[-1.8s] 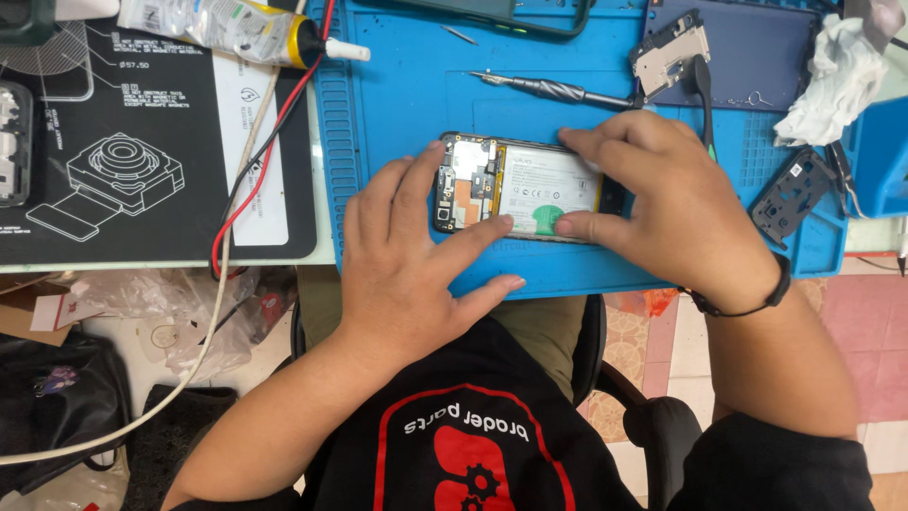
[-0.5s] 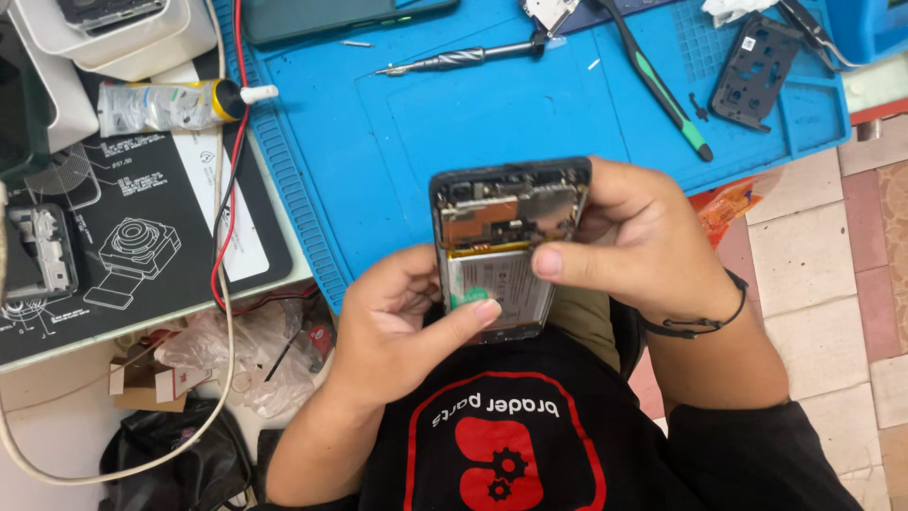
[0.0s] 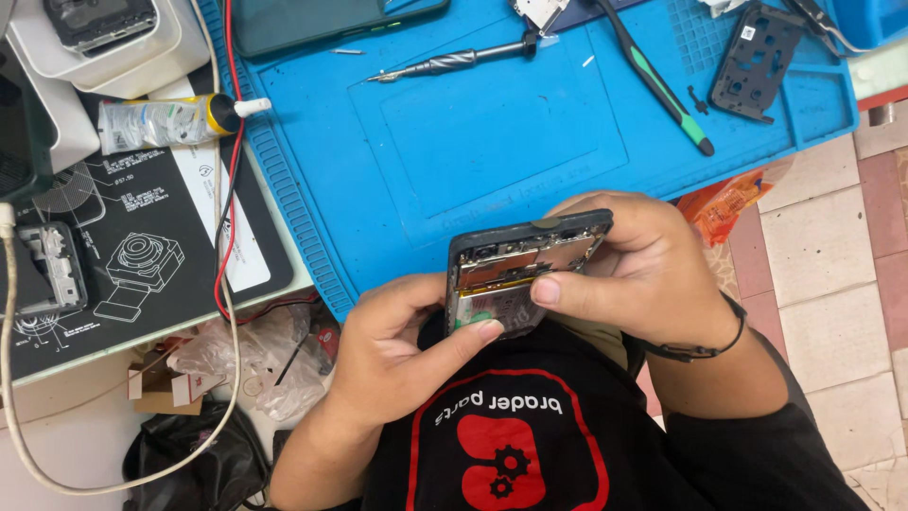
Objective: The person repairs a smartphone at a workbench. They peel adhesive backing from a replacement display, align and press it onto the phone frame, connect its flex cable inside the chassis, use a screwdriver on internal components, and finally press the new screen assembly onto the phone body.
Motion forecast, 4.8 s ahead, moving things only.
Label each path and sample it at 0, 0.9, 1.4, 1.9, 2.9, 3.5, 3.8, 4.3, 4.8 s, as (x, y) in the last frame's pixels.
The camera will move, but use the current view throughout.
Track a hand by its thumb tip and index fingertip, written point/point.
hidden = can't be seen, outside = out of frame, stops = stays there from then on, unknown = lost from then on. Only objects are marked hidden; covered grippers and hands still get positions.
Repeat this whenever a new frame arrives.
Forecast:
opened smartphone with exposed battery: (514, 273) (548, 271) (566, 303) (566, 281) (534, 270) (496, 248) (474, 234) (468, 236) (441, 209)
left hand: (488, 332)/(485, 283) (492, 325)/(475, 288) (488, 328)/(489, 296) (503, 331)/(492, 292) (507, 333)/(504, 278) (482, 303)/(473, 248) (468, 288)/(454, 256) (451, 263)/(445, 256) (447, 265)/(433, 233)
right hand: (543, 292)/(551, 263) (552, 320)/(556, 265) (577, 348)/(566, 296) (575, 321)/(578, 278) (567, 269)/(557, 224) (537, 261)/(551, 235) (535, 274)/(534, 242) (531, 266)/(538, 241) (539, 259)/(535, 221)

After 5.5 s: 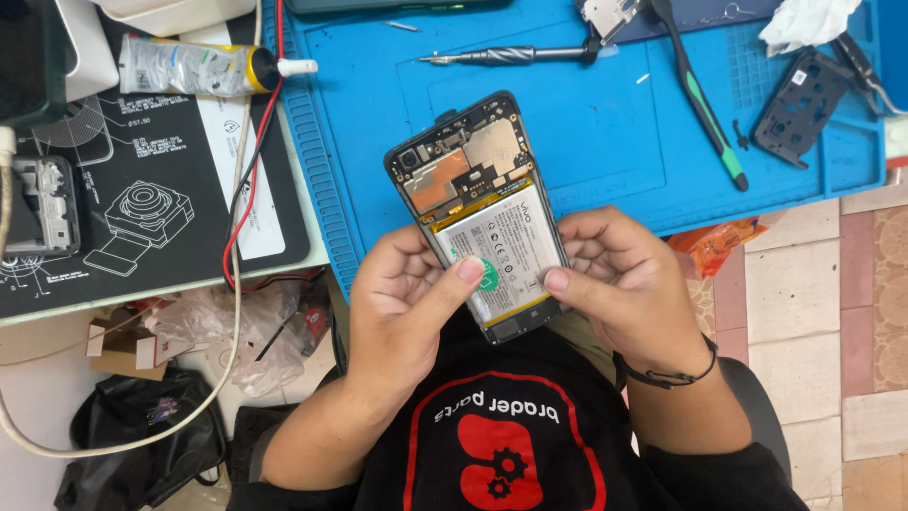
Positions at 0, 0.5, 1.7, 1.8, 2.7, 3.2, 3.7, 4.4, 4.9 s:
opened smartphone with exposed battery: (481, 219) (504, 185) stops
silver metal motherboard cover plate: (610, 13) (610, 13) (610, 13) (610, 13) (610, 13) outside (567, 48) (504, 142) (476, 102)
black and green brush: (697, 99) (697, 99) (697, 99) (671, 38) (661, 136) (697, 133) stops
left hand: (470, 267)/(461, 232) (373, 243)/(385, 223) (419, 230)/(395, 246) (418, 236)/(392, 243) (409, 247)/(378, 243) (414, 245)/(383, 241) (465, 287)/(464, 233) (450, 200)/(415, 150) (471, 199)/(423, 121)
right hand: (556, 277)/(559, 235) (548, 234)/(558, 203) (698, 115)/(718, 112) (695, 80)/(717, 57) (646, 78)/(662, 65) (613, 1)/outside (516, 237)/(528, 224) (543, 143)/(546, 97) (512, 90)/(522, 58)

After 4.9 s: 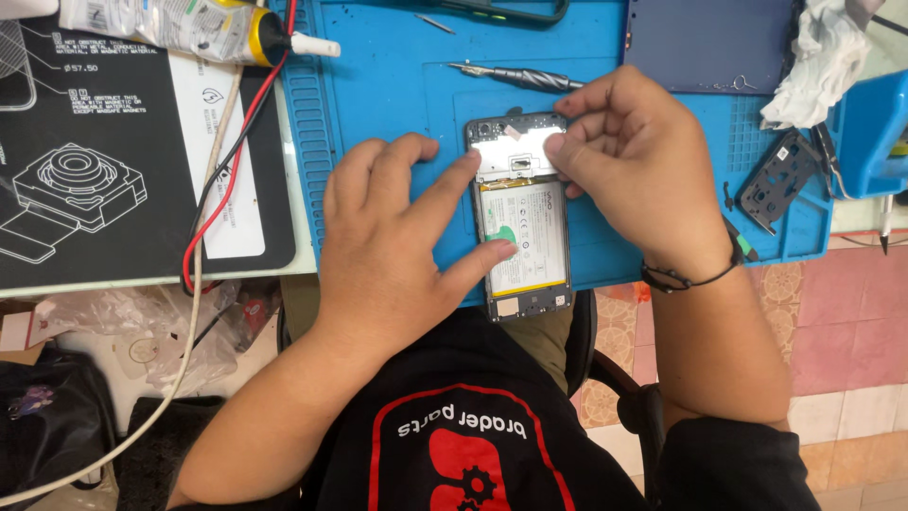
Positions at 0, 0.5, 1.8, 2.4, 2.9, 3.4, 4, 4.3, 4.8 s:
silver metal motherboard cover plate: (515, 146) (509, 138) (472, 104) (459, 83) (491, 99) (504, 134) stops
metal precision screwdriver: (528, 78) (528, 78) (528, 78) (528, 78) (528, 78) (528, 78) (546, 124) (814, 106) (750, 117)
left hand: (502, 250)/(468, 164) (509, 245)/(468, 156) (498, 212)/(453, 121) (490, 197)/(449, 94) (495, 205)/(449, 110) (488, 232)/(448, 154) (451, 214)/(429, 178) (451, 226)/(418, 225) (458, 229)/(431, 207)
right hand: (552, 140)/(565, 109) (541, 131)/(552, 104) (482, 147)/(472, 78) (486, 122)/(467, 61) (533, 123)/(528, 95) (598, 135)/(594, 108) (592, 132)/(607, 106) (821, 130)/(841, 115) (773, 126)/(793, 107)

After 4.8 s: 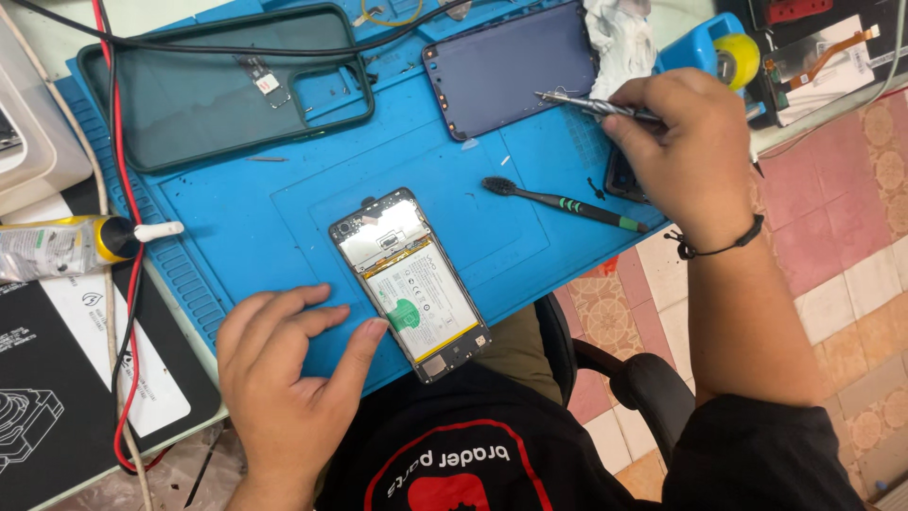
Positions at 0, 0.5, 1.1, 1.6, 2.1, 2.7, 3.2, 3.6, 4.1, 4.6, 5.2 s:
metal precision screwdriver: (610, 109) (576, 111) (483, 267) (471, 286) (465, 296) (519, 267) (457, 223) (427, 233) (409, 245) (414, 238) (415, 237)
left hand: (374, 325)/(340, 318) (357, 320)/(330, 308) (379, 325)/(364, 299) (350, 347)/(337, 329) (349, 350)/(346, 328) (390, 345)/(335, 284) (423, 323)/(367, 260) (416, 326)/(360, 261) (417, 341)/(358, 270) stops
right hand: (618, 124)/(624, 106) (596, 128)/(596, 124) (484, 271)/(476, 257) (478, 282)/(468, 276) (469, 292)/(461, 288) (518, 287)/(510, 255) (486, 229)/(461, 218) (449, 240)/(443, 229) (426, 257)/(453, 221) (425, 258)/(436, 212) (419, 261)/(434, 212)

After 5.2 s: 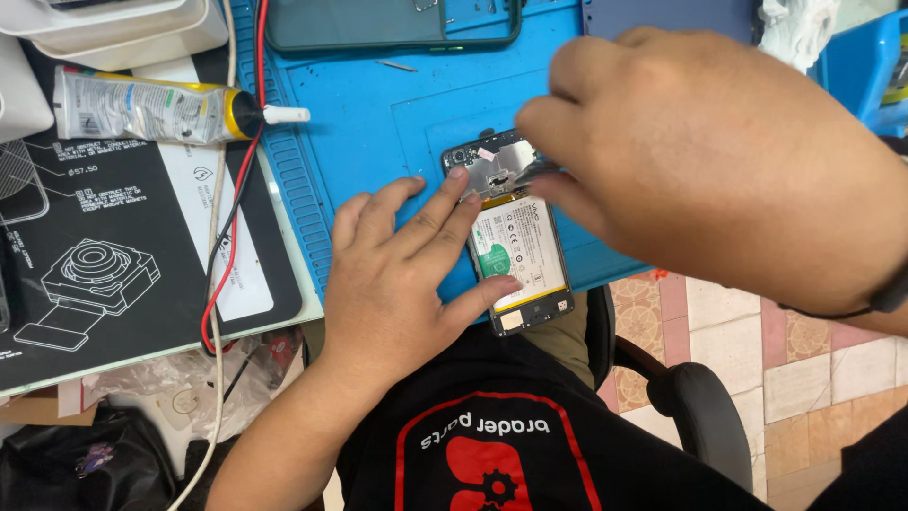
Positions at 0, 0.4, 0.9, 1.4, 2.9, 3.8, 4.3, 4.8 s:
metal precision screwdriver: (528, 176) (527, 179) (560, 188) (565, 194) (601, 110) (533, 90) (502, 109) (498, 129)
left hand: (512, 282)/(468, 200) (497, 266)/(466, 202) (459, 248)/(449, 224) (451, 250)/(438, 234) (499, 261)/(455, 194) (486, 254)/(444, 184) (487, 259)/(447, 189) (506, 270)/(428, 134)
right hand: (547, 194)/(576, 145) (558, 192)/(575, 147) (567, 203)/(577, 163) (581, 200)/(587, 176) (631, 118)/(638, 77) (564, 90)/(570, 58) (523, 112)/(565, 66) (554, 111)/(562, 80)

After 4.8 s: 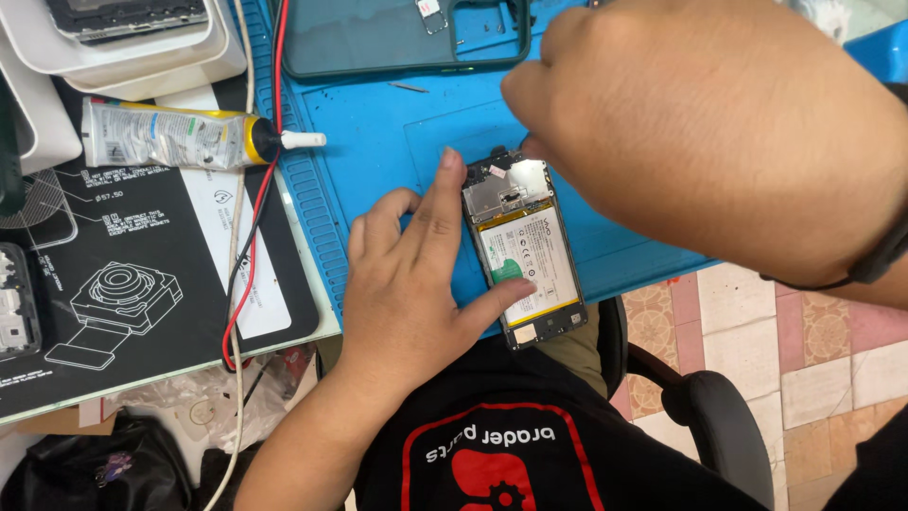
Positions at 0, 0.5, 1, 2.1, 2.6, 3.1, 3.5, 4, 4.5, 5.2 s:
metal precision screwdriver: (519, 150) (528, 150) (613, 127) (583, 220) (583, 230) (595, 231) (629, 138) (587, 125) (600, 112) (616, 205)
left hand: (526, 287)/(448, 156) (523, 286)/(486, 200) (493, 260)/(462, 210) (466, 266)/(448, 264) (476, 282)/(466, 273) (494, 282)/(482, 272) (512, 274)/(469, 215) (513, 275)/(472, 218) (521, 275)/(479, 218) (493, 269)/(480, 244)
right hand: (576, 132)/(583, 101) (568, 143)/(588, 103) (601, 157)/(614, 107) (596, 233)/(602, 200) (599, 238)/(596, 213) (607, 254)/(605, 211) (653, 142)/(651, 112) (603, 119)/(611, 84) (590, 118)/(626, 80) (618, 208)/(629, 173)

